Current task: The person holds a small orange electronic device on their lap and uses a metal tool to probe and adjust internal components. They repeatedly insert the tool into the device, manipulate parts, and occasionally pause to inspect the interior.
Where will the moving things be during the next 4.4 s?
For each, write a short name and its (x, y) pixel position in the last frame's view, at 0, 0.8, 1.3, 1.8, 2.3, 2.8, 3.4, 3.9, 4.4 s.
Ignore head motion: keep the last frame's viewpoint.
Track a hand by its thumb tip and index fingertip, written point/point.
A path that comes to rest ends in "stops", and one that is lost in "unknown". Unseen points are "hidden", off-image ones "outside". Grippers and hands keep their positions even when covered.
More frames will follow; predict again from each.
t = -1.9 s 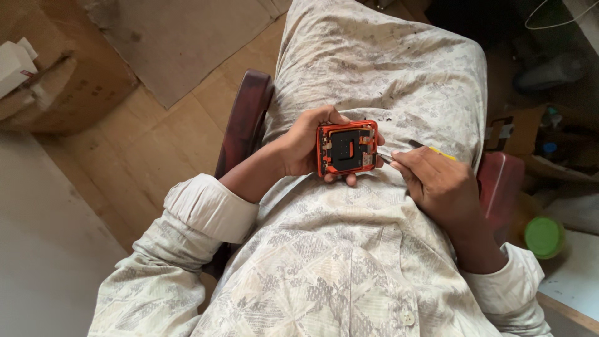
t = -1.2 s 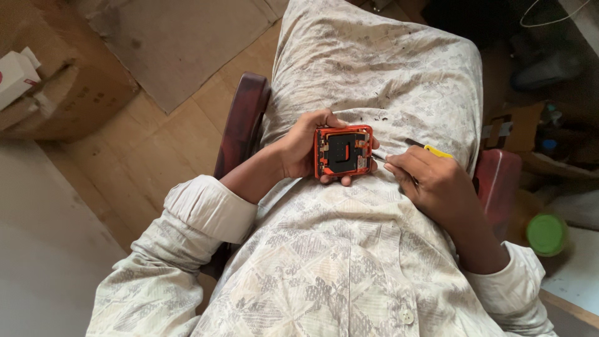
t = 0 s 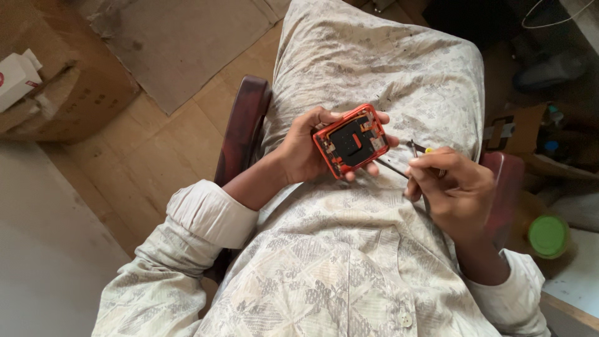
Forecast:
orange electronic device: (351, 141) (363, 159) (363, 164) (361, 166) (359, 167) (361, 166) (360, 164) (355, 163) (356, 160)
slim metal tool: (415, 153) (466, 178) (454, 194) (462, 182) (457, 164) (456, 163) (556, 203) hidden hidden
left hand: (335, 116)/(387, 117) (358, 119)/(401, 139) (359, 132)/(397, 149) (361, 135)/(397, 151) (364, 133)/(398, 158) (364, 132)/(401, 158) (360, 130)/(398, 152) (354, 128)/(392, 153) (357, 123)/(394, 147)
right hand: (417, 169)/(414, 166) (432, 167)/(440, 162) (418, 174)/(432, 172) (424, 169)/(432, 170) (429, 160)/(427, 164) (432, 158)/(431, 166) (520, 205)/(471, 220) unknown

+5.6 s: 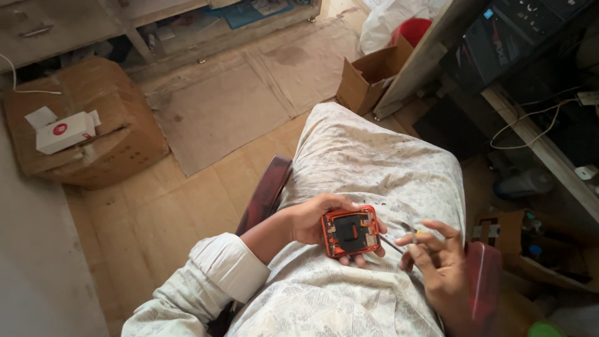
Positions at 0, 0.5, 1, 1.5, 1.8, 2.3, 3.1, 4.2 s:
orange electronic device: (351, 231) (351, 232) (351, 238) (350, 242) (350, 243) (349, 246) stops
slim metal tool: (415, 239) (399, 249) (399, 247) (405, 255) (406, 256) (384, 255) (382, 256) (386, 259)
left hand: (357, 205)/(384, 231) (359, 205)/(386, 231) (360, 207)/(387, 238) (361, 214)/(382, 243) (362, 215)/(384, 245) (363, 219)/(379, 250) (364, 221)/(379, 248) (365, 221)/(383, 250)
right hand: (416, 249)/(421, 230) (403, 252)/(404, 243) (410, 254)/(408, 245) (404, 265)/(396, 249) (402, 264)/(393, 248) (397, 270)/(391, 256) (395, 270)/(389, 258) (402, 269)/(395, 254)

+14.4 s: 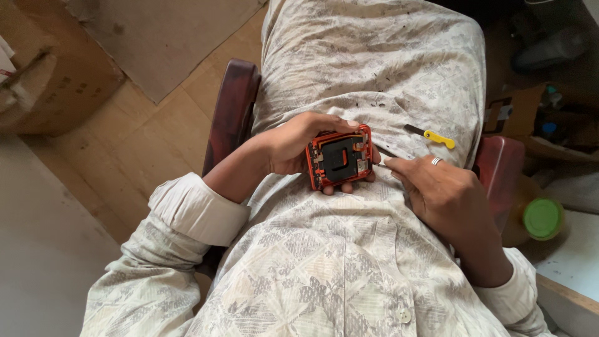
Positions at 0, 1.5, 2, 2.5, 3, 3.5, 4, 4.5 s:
orange electronic device: (339, 157) (339, 150) (355, 137) (321, 117) (323, 117) (316, 114) stops
slim metal tool: (381, 166) (388, 164) (457, 205) (458, 160) (445, 146) (409, 132) (379, 118) (388, 125)
yellow-handled blade: (431, 136) (431, 136) (431, 136) (431, 136) (431, 136) (420, 134) (414, 132) (448, 155)
left hand: (354, 122)/(376, 158) (347, 110)/(381, 143) (331, 92)/(389, 96) (328, 98)/(356, 95) (329, 103)/(324, 99) (396, 151)/(399, 151) (371, 125)/(382, 147) (377, 135)/(389, 136)
right hand: (399, 177)/(391, 160) (395, 170)/(402, 163) (478, 178)/(458, 159) (462, 157)/(472, 143) (461, 134)/(459, 131) (426, 124)/(420, 125) (412, 140)/(421, 131) (430, 152)/(433, 145)

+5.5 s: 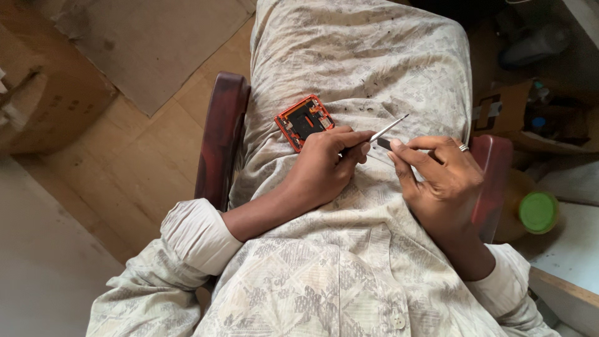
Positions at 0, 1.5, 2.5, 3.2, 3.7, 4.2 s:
yellow-handled blade: (402, 148) (425, 145) hidden hidden hidden hidden
left hand: (364, 150)/(375, 135) (377, 152)/(370, 160) (375, 152)/(373, 159) (377, 152)/(378, 148) (377, 153)/(378, 151) (377, 149)/(383, 147)
right hand: (391, 153)/(395, 143) (404, 144)/(414, 128) (418, 140)/(414, 132) (421, 133)/(420, 131) stops

